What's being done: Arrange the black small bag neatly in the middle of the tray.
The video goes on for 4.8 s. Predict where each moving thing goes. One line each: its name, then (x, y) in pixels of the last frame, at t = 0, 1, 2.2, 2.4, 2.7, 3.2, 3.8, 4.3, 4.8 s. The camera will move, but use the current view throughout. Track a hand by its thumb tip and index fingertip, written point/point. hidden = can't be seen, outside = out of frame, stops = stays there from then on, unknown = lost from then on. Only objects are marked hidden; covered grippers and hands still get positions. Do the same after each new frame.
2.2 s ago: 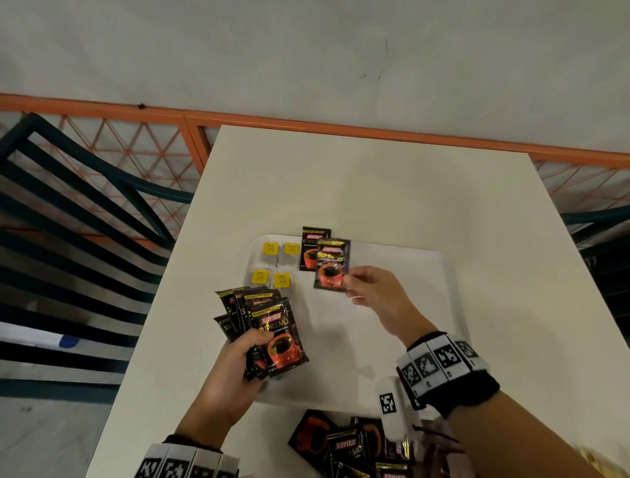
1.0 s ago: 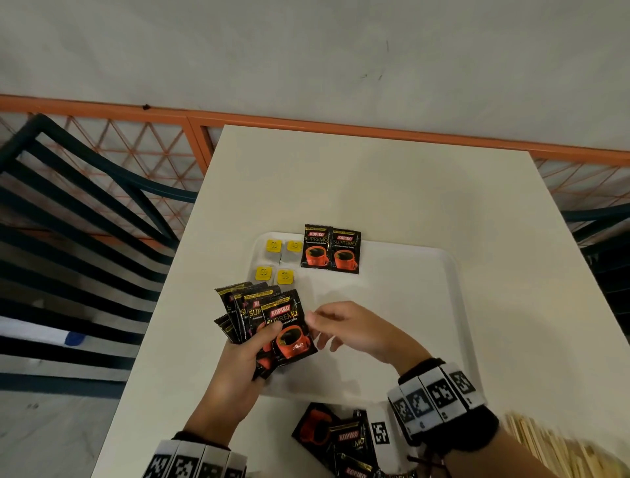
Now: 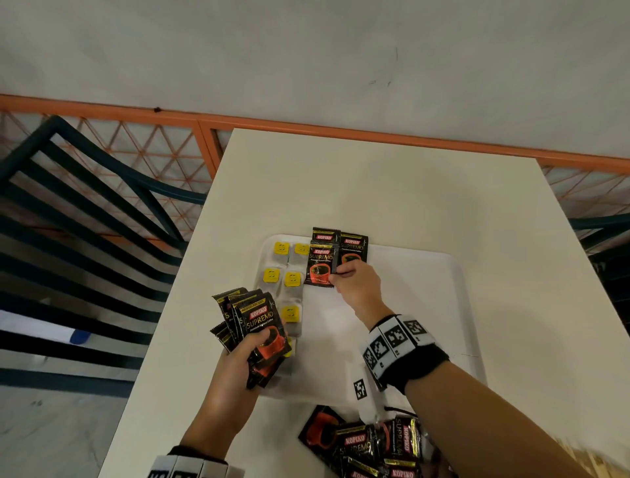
fanned bunch of black coffee sachets: (253, 330) (255, 329) (271, 333) (264, 333) (256, 336) (257, 340) (268, 339) (263, 340) (269, 345)
black coffee sachet: (264, 327) (291, 324) (353, 275) stops
black coffee sachet: hidden hidden (292, 334) (295, 334) (293, 334) (318, 289) stops
black coffee sachet: hidden hidden hidden hidden hidden (266, 335) (282, 331) (302, 319) (353, 288)
left hand: (269, 332)/(269, 319) (273, 329)/(283, 322) (287, 334)/(286, 317) (292, 335)/(288, 315) (274, 337)/(284, 324) (270, 341)/(270, 323) (283, 339)/(277, 319) (278, 335)/(280, 321) (283, 342)/(283, 325)
right hand: (330, 275)/(336, 269) (303, 334)/(306, 331) (345, 285)/(346, 290) (308, 321)/(304, 322) (310, 325)/(309, 318) (333, 287)/(335, 285) (312, 292)/(311, 299) (319, 326)/(308, 319) (366, 294)/(371, 290)

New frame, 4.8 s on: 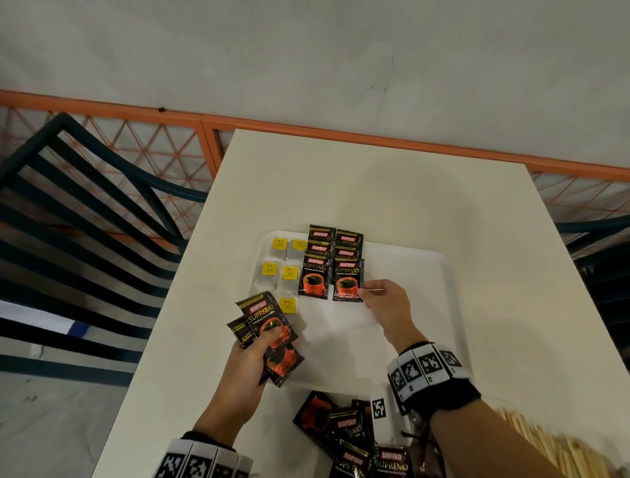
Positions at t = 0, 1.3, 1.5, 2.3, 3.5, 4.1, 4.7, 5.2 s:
black coffee sachet: (267, 319) (309, 293) (313, 292) (313, 285) stops
black coffee sachet: hidden hidden hidden (284, 334) (345, 294) stops
black coffee sachet: hidden hidden hidden hidden (275, 339) (289, 333) (310, 310) (312, 311)
bunch of black coffee sachets: (346, 436) (346, 436) (346, 436) (346, 436) (346, 436) (346, 436) (346, 436) (351, 460)
left hand: (280, 329)/(280, 314) (274, 342)/(283, 322) (277, 345)/(283, 333) (281, 335)/(280, 314) (282, 336)/(286, 320) (288, 333)/(290, 315) (289, 388)/(295, 369) (331, 450)/(330, 408)
right hand: (359, 287)/(364, 284) (322, 299)/(320, 298) (326, 296)/(324, 294) (308, 295)/(303, 304) (357, 292)/(361, 287) (308, 332)/(305, 329) (323, 313)/(326, 309) (339, 318)/(342, 320)

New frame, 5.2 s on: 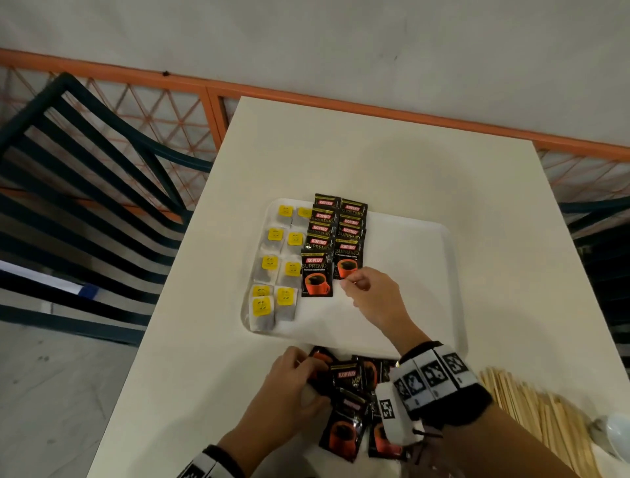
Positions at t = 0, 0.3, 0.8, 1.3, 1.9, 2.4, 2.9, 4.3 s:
bunch of black coffee sachets: (352, 399) (363, 405) (356, 415) (333, 394) (296, 377) (277, 386) (330, 424) (346, 438)
left hand: (333, 396)/(332, 361) (356, 427)/(338, 352) (345, 414)/(343, 363) (315, 394)/(322, 377) (291, 372)/(313, 348) (301, 357)/(318, 360) (340, 395)/(355, 399) (350, 374)/(371, 383)
right hand: (342, 280)/(346, 282) (380, 373)/(381, 360) (369, 422)/(371, 361) (360, 379)/(357, 362) (313, 385)/(312, 345) (291, 383)/(291, 318) (302, 462)/(312, 347) outside/(306, 353)

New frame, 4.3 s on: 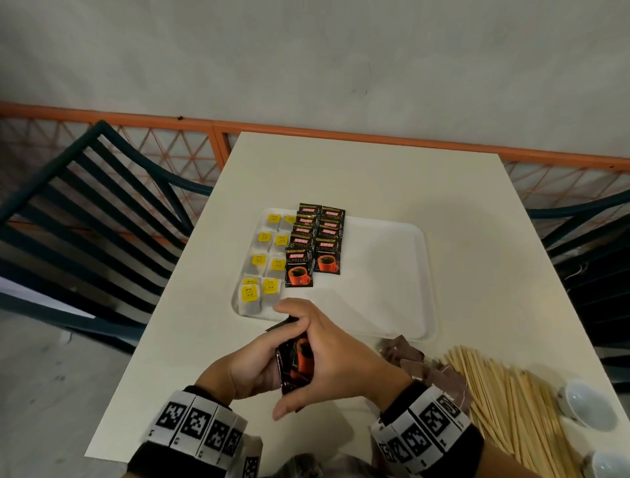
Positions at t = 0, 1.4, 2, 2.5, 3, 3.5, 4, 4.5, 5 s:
bunch of black coffee sachets: (294, 357) (265, 322) (256, 321) (262, 314) (252, 318) (251, 317) (259, 315) (255, 319) (253, 321)
black coffee sachet: hidden (315, 272) (316, 256) (314, 249) stops
black coffee sachet: hidden (273, 302) (262, 301) (270, 288) (280, 276) (286, 272) (291, 269) stops
black coffee sachet: hidden hidden hidden hidden hidden (259, 309) (271, 305) (279, 304) (326, 281)
left hand: (306, 319)/(327, 333) (275, 324)/(284, 306) (269, 325)/(268, 304) (278, 314)/(277, 293) (267, 321)/(274, 303) (266, 319)/(265, 298) (273, 315)/(270, 294) (272, 315)/(275, 296) (269, 321)/(267, 300)
right hand: (275, 408)/(271, 304) (323, 301)/(324, 303) (333, 270)/(337, 276) (313, 278)/(316, 288) (303, 301)/(295, 301) (308, 289)/(310, 288) (311, 291)/(307, 292) (289, 307)/(287, 307) (334, 285)/(340, 284)

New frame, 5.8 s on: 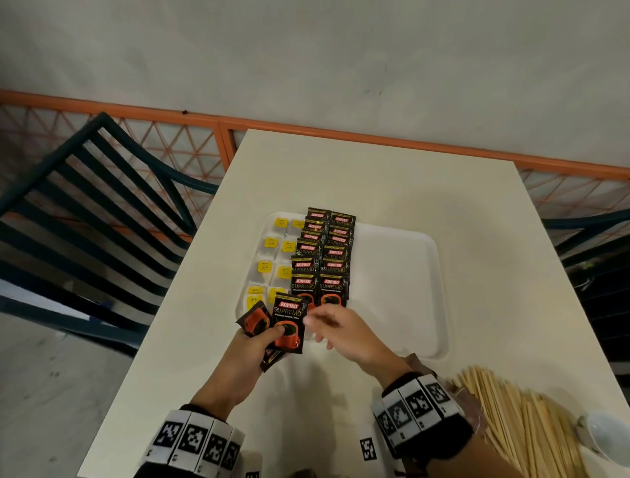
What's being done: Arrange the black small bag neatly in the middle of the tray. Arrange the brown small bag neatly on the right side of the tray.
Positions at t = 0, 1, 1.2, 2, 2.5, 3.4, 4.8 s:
black coffee sachet: (288, 322) (327, 316) stops
black coffee sachet: hidden (274, 314) (285, 314) (299, 312) stops
bunch of brown sugar packets: (455, 396) hidden hidden hidden hidden (444, 443) (345, 392)
left hand: (285, 327)/(287, 308) (272, 309)/(268, 297) (274, 311)/(274, 309) (259, 340)/(268, 332) (289, 347)/(298, 343) (425, 425)/(443, 376) (340, 379)/(336, 351)
right hand: (305, 315)/(304, 319) (341, 316)/(343, 314) (342, 315)/(349, 311) (304, 310)/(317, 312) (321, 305)/(330, 301) (454, 418)/(453, 387) (413, 407)/(413, 383)

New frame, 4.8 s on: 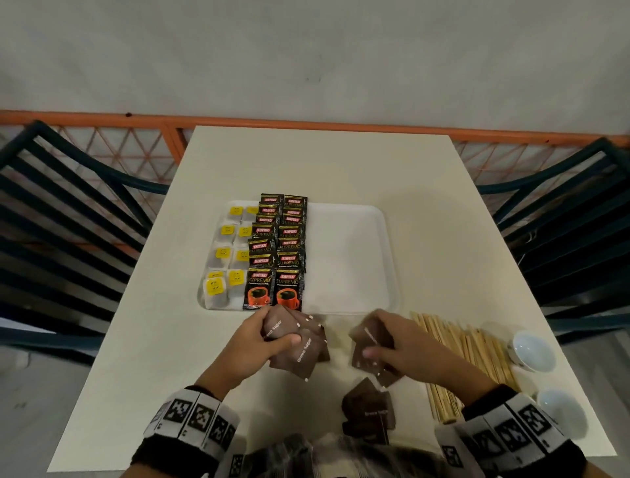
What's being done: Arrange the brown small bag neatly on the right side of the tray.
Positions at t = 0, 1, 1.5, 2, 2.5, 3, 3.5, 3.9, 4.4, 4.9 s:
bunch of brown sugar packets: (295, 341) (290, 289) (293, 293) (280, 287) (252, 275) (255, 326) (222, 319) (223, 312) (253, 284) (260, 270)
left hand: (297, 338)/(293, 314) (290, 272)/(285, 266) (299, 283)/(290, 268) (260, 259)/(290, 257) (263, 268)/(279, 262) (256, 327)/(274, 307) (216, 310)/(244, 294) (231, 291)/(255, 293) (253, 285)/(278, 277) (272, 260)/(289, 253)
right hand: (362, 349)/(361, 329) (296, 269)/(294, 270) (305, 270)/(294, 264) (285, 264)/(281, 244) (237, 291)/(252, 237) (245, 349)/(227, 289) (206, 351)/(204, 292) (203, 341)/(207, 277) (251, 276)/(260, 232) (287, 262)/(285, 261)

